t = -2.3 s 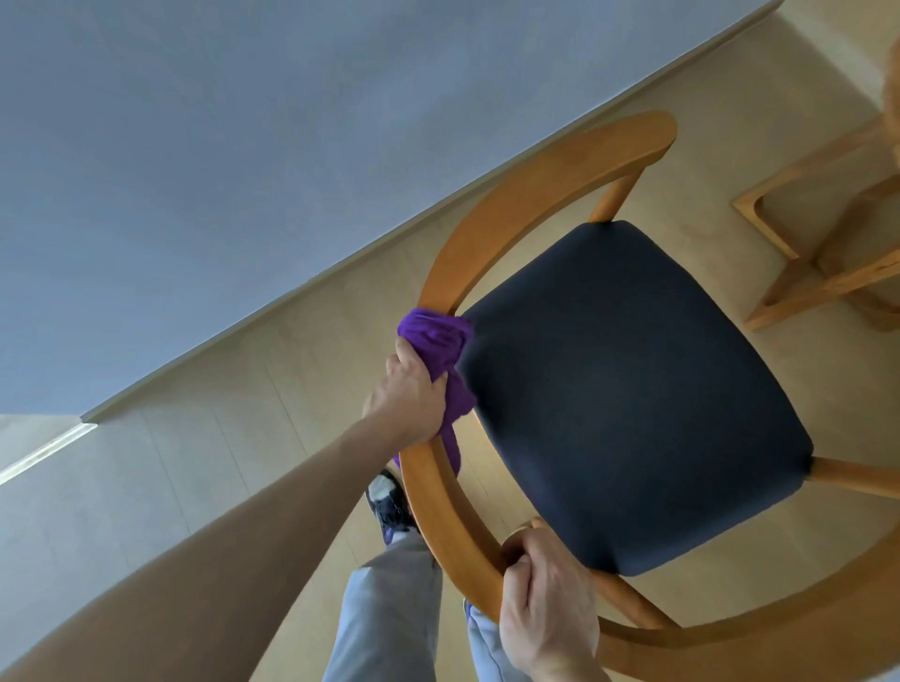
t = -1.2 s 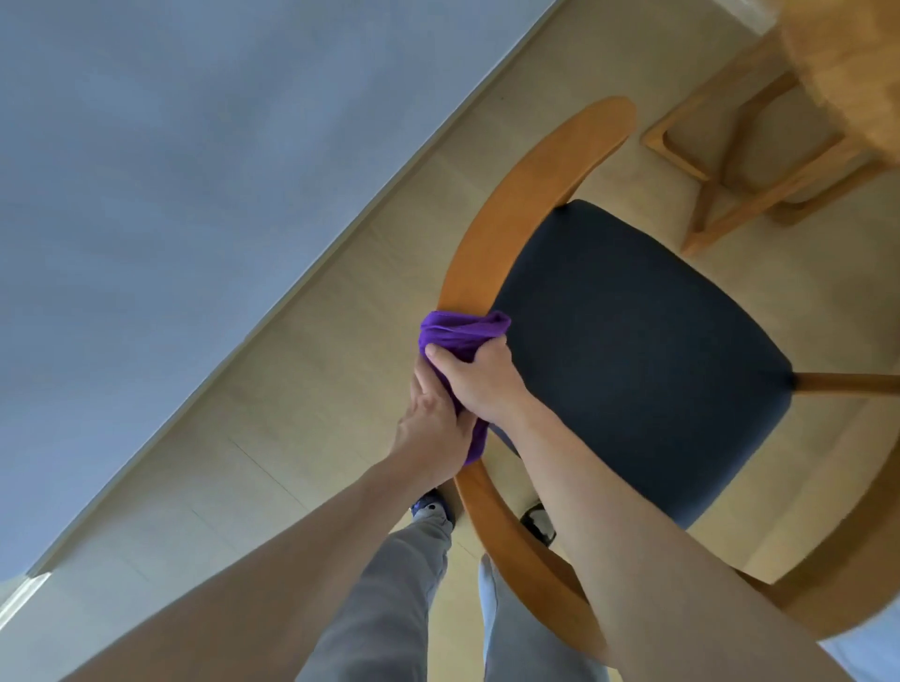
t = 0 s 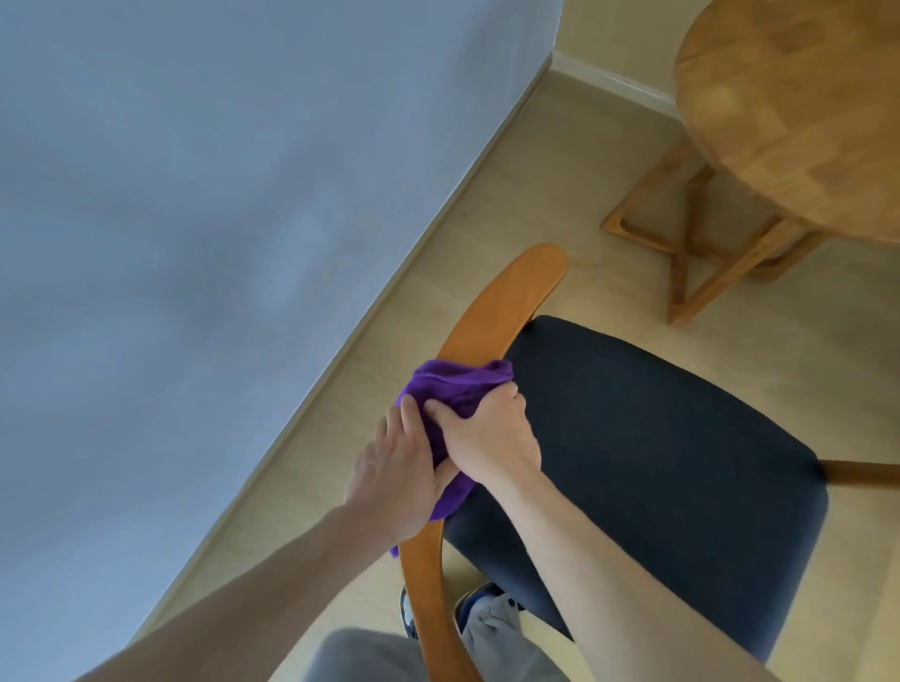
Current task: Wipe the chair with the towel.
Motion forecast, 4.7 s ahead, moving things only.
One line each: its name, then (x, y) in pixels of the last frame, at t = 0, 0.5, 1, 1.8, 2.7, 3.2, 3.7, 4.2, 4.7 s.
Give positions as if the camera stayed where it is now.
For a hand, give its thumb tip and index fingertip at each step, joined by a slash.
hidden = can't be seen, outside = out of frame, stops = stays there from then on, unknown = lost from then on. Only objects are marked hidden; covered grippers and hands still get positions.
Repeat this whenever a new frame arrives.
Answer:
purple towel: (450, 408) (535, 274) (514, 304) (436, 416) (722, 458) (519, 306) (486, 352) (590, 338) (558, 407)
left hand: (463, 440)/(417, 392) (531, 297)/(513, 255) (520, 315)/(496, 268) (444, 446)/(428, 390) (548, 476)/(556, 405) (455, 318)/(476, 288) (476, 367)/(498, 309) (536, 337)/(553, 271) (538, 329)/(556, 271)
right hand: (428, 398)/(491, 387) (540, 244)/(570, 268) (515, 266)/(543, 298) (451, 394)/(483, 393) (849, 415)/(794, 382) (517, 279)/(532, 277) (480, 353)/(511, 322) (590, 315)/(628, 301) (505, 382)/(512, 371)

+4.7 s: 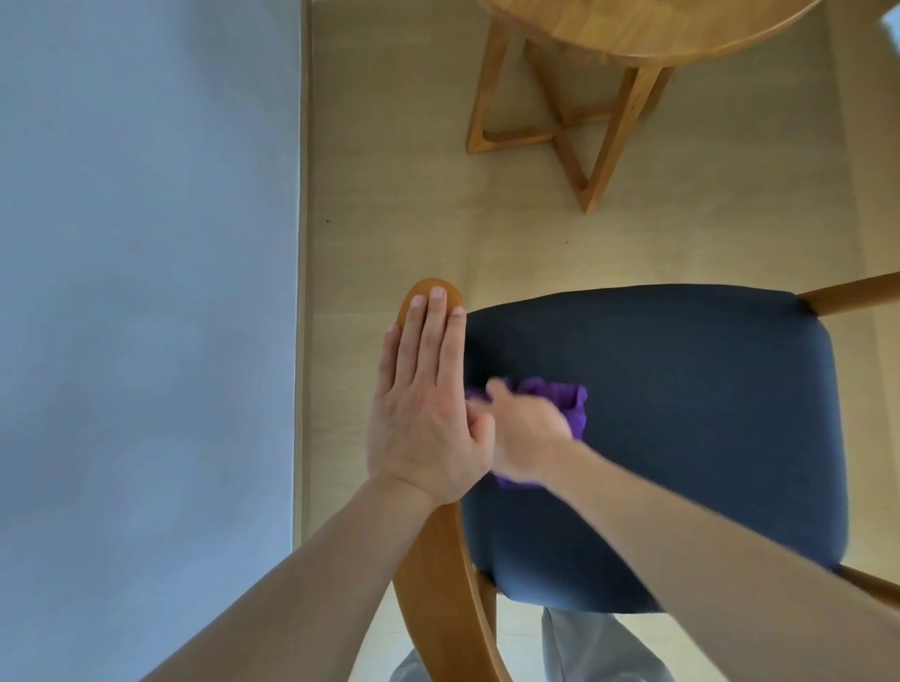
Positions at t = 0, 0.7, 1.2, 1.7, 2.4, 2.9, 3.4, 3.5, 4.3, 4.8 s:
purple towel: (541, 419) (538, 425) (540, 404) (543, 334) (523, 414) (532, 367) (508, 428) (513, 425) (561, 538) (558, 531)
left hand: (474, 391)/(453, 307) (475, 397)/(453, 312) (468, 400)/(451, 314) (466, 397)/(451, 310) (465, 396)/(448, 313) (459, 397)/(447, 311) (466, 388)/(448, 306) (462, 387)/(446, 305) (465, 388)/(445, 321) outside/(462, 650)
right hand: (474, 428)/(474, 406) (472, 453)/(473, 428) (481, 425)/(454, 393) (482, 336)/(480, 307) (454, 442)/(443, 404) (464, 392)/(451, 354) (464, 419)/(453, 378) (460, 425)/(457, 383) (516, 582)/(488, 528) (501, 572)/(473, 535)

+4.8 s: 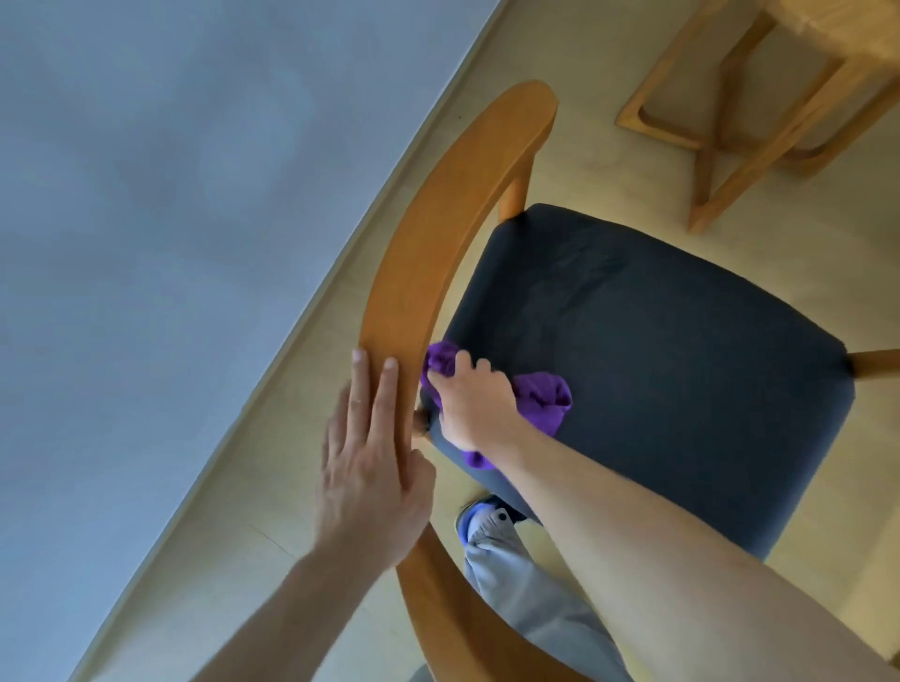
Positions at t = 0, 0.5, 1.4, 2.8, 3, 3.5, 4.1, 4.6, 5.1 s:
purple towel: (506, 404) (496, 424) (497, 411) (594, 478) (598, 497) (605, 500) (578, 460) (605, 477) (599, 478)
left hand: (416, 433)/(394, 357) (417, 425)/(379, 357) (419, 426)/(383, 358) (467, 558)/(395, 486) (474, 588)/(402, 503) (468, 588)/(402, 507) (458, 575)/(397, 508) stops
right hand: (442, 403)/(436, 368) (430, 406)/(431, 364) (436, 427)/(428, 401) (581, 532)/(537, 516) (544, 503)/(532, 500) (576, 534)/(552, 528) (549, 474)/(504, 458) (586, 506)/(543, 493) (583, 516)/(535, 511)

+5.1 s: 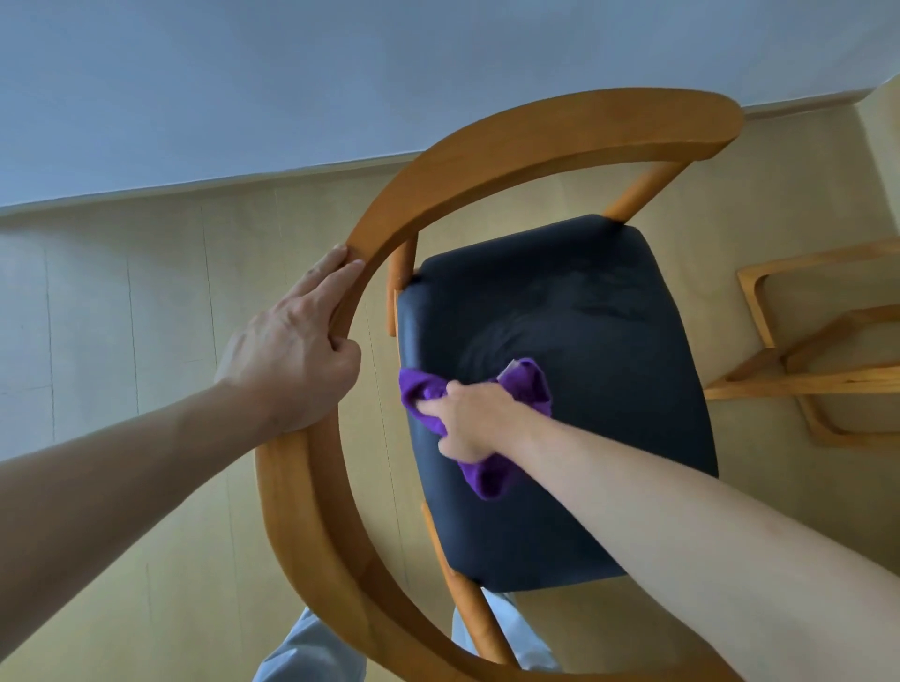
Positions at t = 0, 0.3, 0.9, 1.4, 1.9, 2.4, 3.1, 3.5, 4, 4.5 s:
purple towel: (482, 422) (553, 336) (569, 347) (572, 371) (531, 401) (535, 428) (527, 472) (626, 365) (648, 348) (633, 325)
left hand: (345, 329)/(356, 249) (347, 327)/(355, 249) (350, 325)/(357, 250) (344, 326)/(356, 249) (345, 325)/(360, 248) (352, 330)/(366, 251) (350, 336)/(363, 258) (481, 396)/(509, 299) (479, 416)/(504, 312) (481, 412)/(506, 309)
right hand: (447, 430)/(419, 400) (545, 293)/(568, 259) (557, 315)/(574, 283) (567, 347)/(576, 303) (527, 411)/(504, 374) (483, 452)/(469, 398) (466, 488)/(457, 435) (618, 326)/(637, 293) (642, 308)/(655, 274) (626, 284)/(633, 253)

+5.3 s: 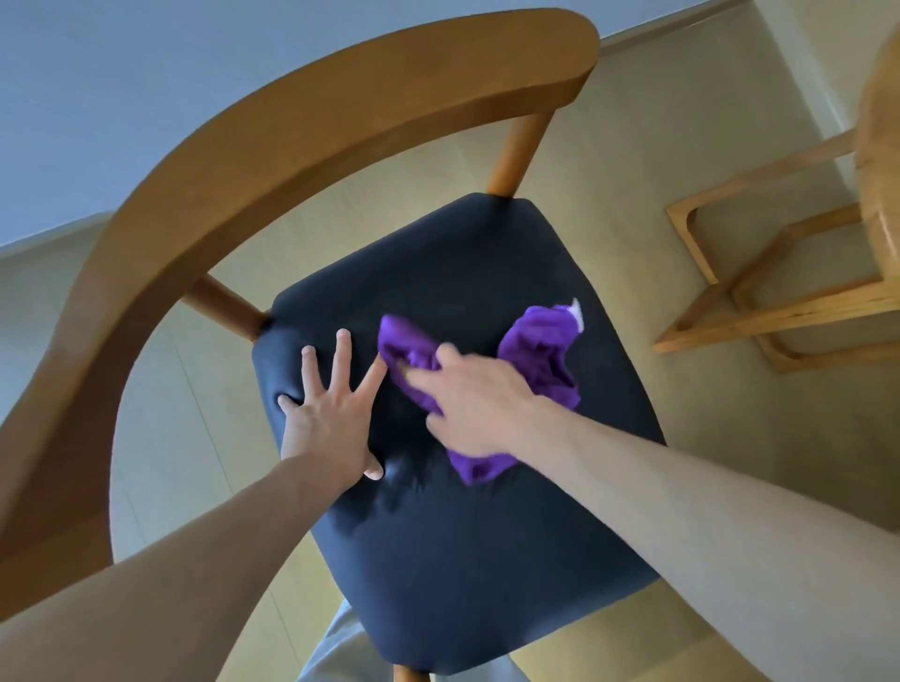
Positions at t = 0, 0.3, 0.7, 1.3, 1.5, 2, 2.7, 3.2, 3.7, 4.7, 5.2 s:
purple towel: (489, 389) (591, 292) (557, 438) (504, 495) (514, 514) (457, 502) (373, 554) (363, 495) (396, 550) (363, 522) (374, 491)
left hand: (384, 470)/(382, 347) (384, 476)/(384, 341) (413, 418)/(454, 290) (410, 416)/(454, 291) (409, 416)/(452, 290) (416, 410)/(453, 289) (415, 413)/(457, 293) (403, 402)/(460, 296) (357, 405)/(476, 412) (418, 397)/(496, 445) (434, 395)/(526, 493)
right hand: (427, 408)/(406, 366) (576, 251)/(577, 203) (518, 446)/(493, 397) (419, 523)/(435, 450) (487, 529)/(477, 462) (398, 479)/(440, 431) (345, 515)/(387, 465) (357, 440)/(410, 452) (397, 503)/(446, 539) (397, 561)/(424, 605) (391, 507)/(412, 546)

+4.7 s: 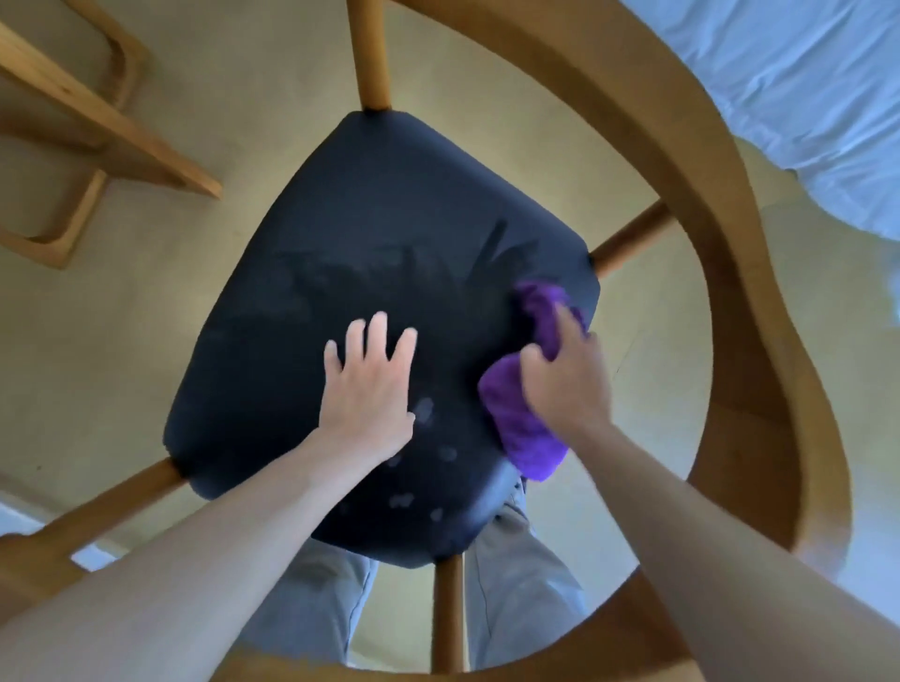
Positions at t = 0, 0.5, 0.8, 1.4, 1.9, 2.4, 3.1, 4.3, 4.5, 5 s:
purple towel: (529, 387) (504, 392) (476, 451) (494, 456) (521, 442) (515, 429) (493, 366) (543, 361) (514, 326) (514, 322)
left hand: (414, 409)/(406, 324) (404, 395)/(426, 274) (400, 396)/(425, 276) (400, 393)/(425, 277) (405, 393)/(424, 277) (405, 395)/(426, 276) (406, 345)/(456, 236) stops
right hand: (537, 344)/(553, 300) (506, 372)/(522, 334) (409, 438)/(431, 385) (510, 444)/(559, 422) (551, 414)/(576, 408) (564, 404)/(578, 400) (434, 319)/(458, 285) (575, 309)/(571, 313) (486, 285)/(499, 264) (491, 282)/(501, 249)

